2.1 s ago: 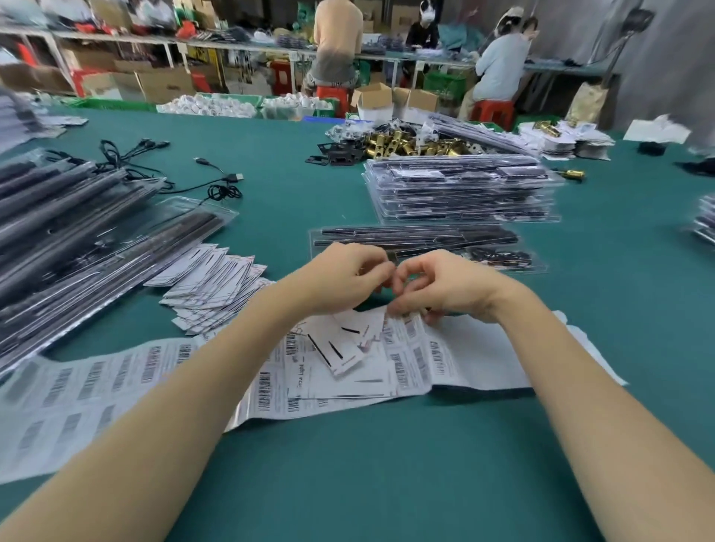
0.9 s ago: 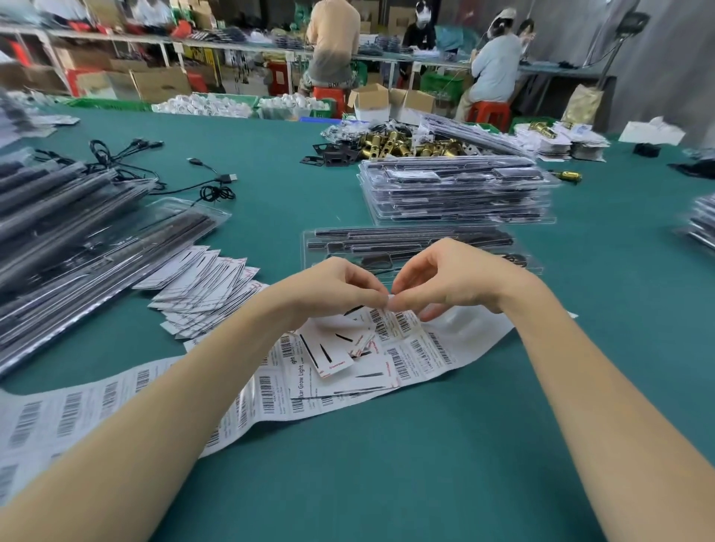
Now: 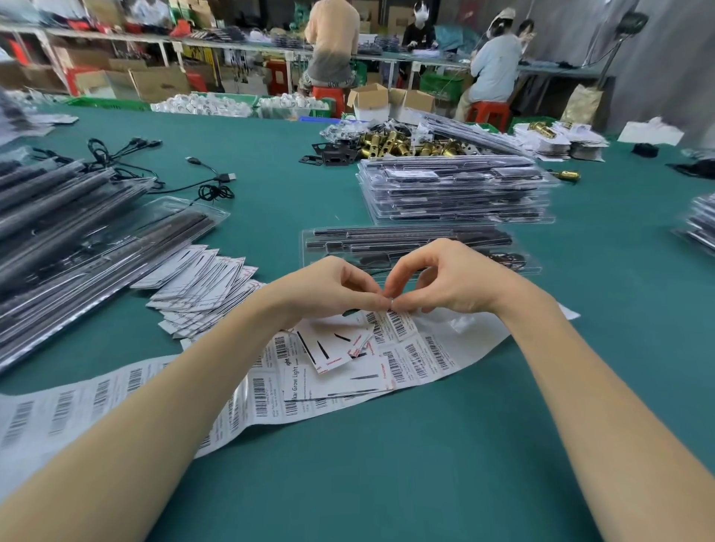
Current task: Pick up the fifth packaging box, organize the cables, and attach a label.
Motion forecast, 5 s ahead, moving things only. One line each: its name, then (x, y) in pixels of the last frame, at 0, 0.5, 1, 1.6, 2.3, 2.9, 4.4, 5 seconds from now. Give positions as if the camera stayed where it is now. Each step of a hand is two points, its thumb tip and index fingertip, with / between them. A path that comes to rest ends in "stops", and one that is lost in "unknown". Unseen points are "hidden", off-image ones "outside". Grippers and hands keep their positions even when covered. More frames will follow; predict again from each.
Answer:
small white barcode label: (399, 323) (419, 291) (376, 241) (354, 249) (357, 258) (355, 261) stops
left hand: (397, 302)/(390, 307) (388, 311)/(397, 303) (335, 286)/(328, 256) (346, 246)/(337, 241) (345, 254)/(340, 253) (343, 255)/(339, 251) (347, 273)/(345, 268) (314, 235)/(303, 241)
right hand: (389, 307)/(383, 296) (429, 280)/(428, 276) (386, 233)/(390, 228) (367, 240)/(370, 241) (365, 253)/(370, 253) (367, 254)/(369, 255) (370, 268)/(362, 266) (362, 279)/(363, 258)

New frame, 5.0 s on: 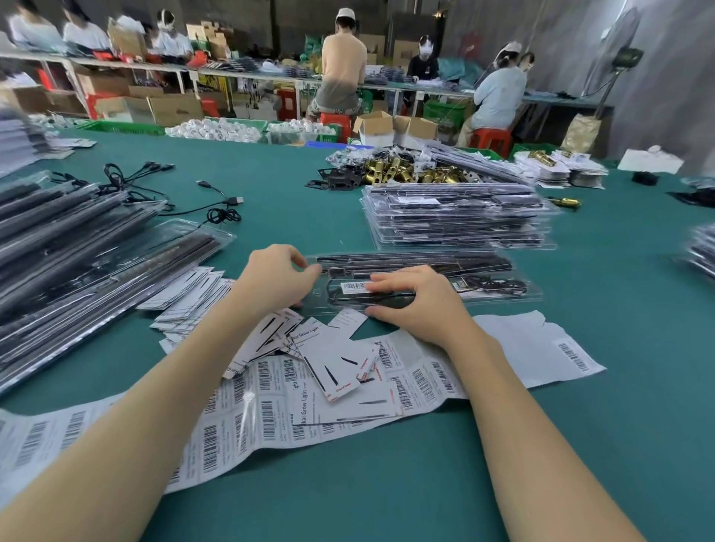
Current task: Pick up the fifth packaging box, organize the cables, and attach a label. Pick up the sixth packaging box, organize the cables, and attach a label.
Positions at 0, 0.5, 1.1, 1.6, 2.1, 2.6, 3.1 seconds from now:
small white barcode label: (355, 287) (357, 276) (367, 255) (399, 189) (421, 191) stops
clear plastic box of black rods: (422, 274) (427, 270) (430, 260) (461, 179) (466, 186) (459, 186) (459, 186)
left hand: (318, 259)/(308, 265) (312, 232)/(297, 255) (330, 243)/(327, 237) (366, 191)/(375, 196) (382, 191)/(373, 201) (400, 240)/(391, 243) (391, 291)/(378, 304)
right hand: (365, 304)/(366, 283) (371, 290)/(368, 278) (395, 251)/(395, 269) (372, 274)/(377, 307) (374, 273)/(373, 302) (395, 261)/(391, 289) (416, 263)/(413, 292)

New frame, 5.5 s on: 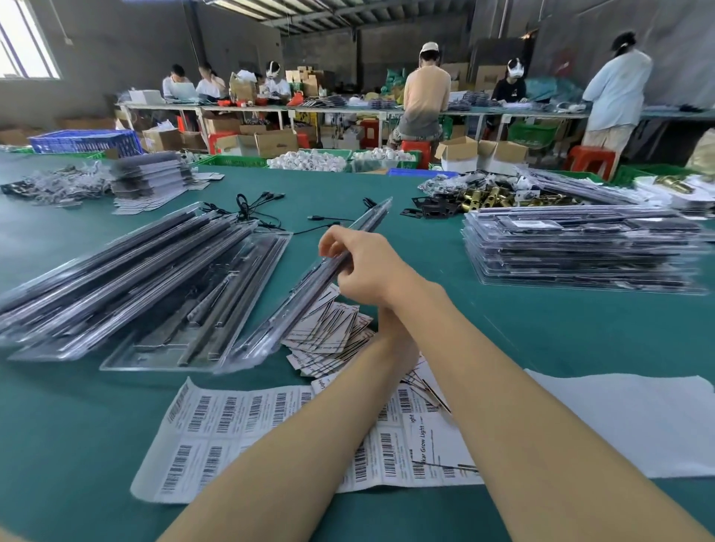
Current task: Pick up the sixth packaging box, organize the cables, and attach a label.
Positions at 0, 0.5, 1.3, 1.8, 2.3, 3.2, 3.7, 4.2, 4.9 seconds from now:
clear plastic box of black rods: (313, 285) (426, 233) (521, 277) (435, 291) (441, 294) (464, 252) (474, 297) (538, 335) (554, 324)
black USB cable: (368, 206) (457, 233) (665, 298) (618, 305) (620, 293) (523, 323) (391, 398) (378, 403) (371, 355)
right hand: (347, 271)/(320, 258) (448, 248)/(448, 219) (488, 280)/(489, 262) (560, 297)/(556, 285) (562, 291)/(562, 294) (565, 271)/(554, 282) (533, 275)/(518, 299) (516, 340)/(524, 348) (489, 348)/(500, 348)

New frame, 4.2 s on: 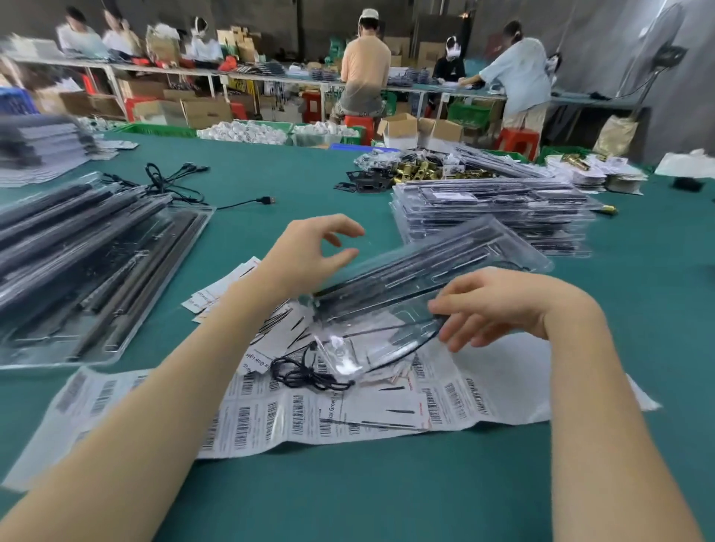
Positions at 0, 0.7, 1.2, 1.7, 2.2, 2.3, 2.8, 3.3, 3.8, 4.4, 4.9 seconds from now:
clear plastic box of black rods: (419, 291) (430, 277) stops
black USB cable: (307, 374) (299, 329) (309, 330) (320, 276) (298, 299) (297, 300) (298, 304) (295, 305) (294, 307) (305, 314) (328, 311)
left hand: (361, 251)/(365, 238) (340, 332)/(329, 291) (299, 341)/(308, 299) (318, 269)/(320, 257) (324, 281)/(320, 282) (321, 280)/(323, 283) (316, 282)/(325, 281) (329, 289)/(322, 289) (339, 299)/(326, 290) (335, 299)/(318, 273) (336, 303)/(340, 279)
right hand: (426, 302)/(436, 310) (405, 312)/(414, 312) (402, 290)/(405, 291) (334, 319)/(343, 306) (339, 286)/(350, 306) (319, 285)/(348, 296) (321, 284)/(334, 276) (321, 284)/(334, 289) (337, 281)/(338, 290) (338, 293)/(337, 279) (353, 278)/(334, 271)

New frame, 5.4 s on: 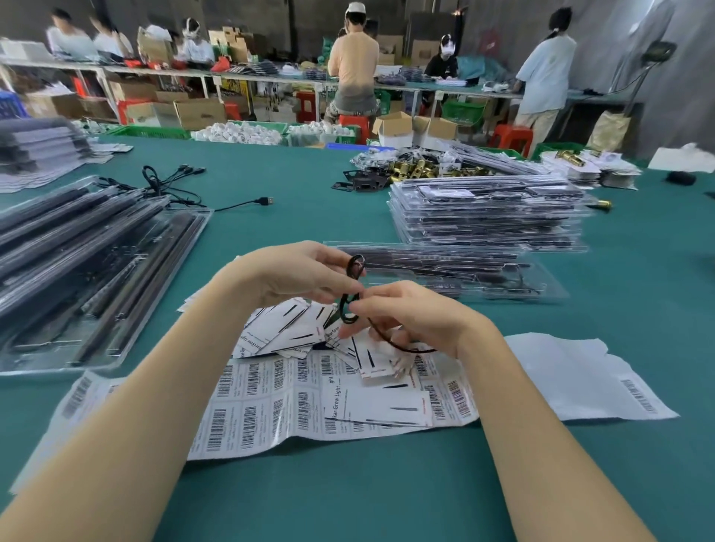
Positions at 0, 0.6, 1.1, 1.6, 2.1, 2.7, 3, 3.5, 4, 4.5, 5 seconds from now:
black USB cable: (352, 293) (370, 282) (363, 284) (358, 274) (371, 261) (370, 279) (373, 278) (377, 279) (375, 255) (365, 272) (371, 283)
left hand: (360, 288)/(368, 276) (352, 289)/(378, 283) (346, 277)/(358, 263) (348, 281)/(345, 261) (375, 278)/(381, 253) (365, 287)/(384, 269) (366, 290)/(365, 276) (368, 288)/(372, 274) (368, 269)/(366, 234) (367, 279)/(375, 261) (375, 292)/(381, 272)
right hand: (349, 305)/(344, 313) (371, 270)/(365, 267) (361, 266)/(365, 266) (365, 289)/(359, 291) (371, 283)/(374, 291) (391, 280)/(384, 277) (392, 258)/(384, 257) (387, 269)/(383, 264) (389, 268)/(375, 271) (374, 303)/(378, 308) (373, 261)/(384, 244)

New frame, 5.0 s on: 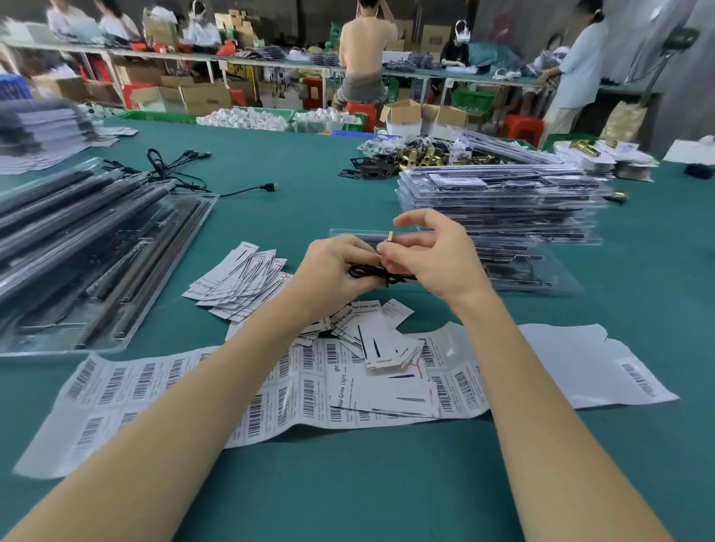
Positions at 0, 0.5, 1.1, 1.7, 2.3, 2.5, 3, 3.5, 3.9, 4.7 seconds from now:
black USB cable: (379, 272) (384, 274) (393, 267) (385, 274) (377, 274) (378, 274) (378, 276) (379, 271) (377, 271) (370, 269)
left hand: (383, 280)/(389, 261) (387, 282)/(367, 245) (382, 269)/(376, 264) (370, 263)/(367, 261) (340, 274)/(336, 270) (347, 283)/(344, 281) (343, 261)/(343, 264) (344, 250)/(332, 243) (346, 264)/(357, 267) (373, 274)/(375, 252)
right hand: (382, 249)/(393, 231) (386, 261)/(378, 254) (375, 277)/(376, 260) (376, 279)/(370, 257) (375, 276)/(370, 259) (376, 278)/(370, 261) (374, 280)/(370, 262) (380, 275)/(373, 250) (381, 273)/(374, 258) (395, 271)/(381, 260)

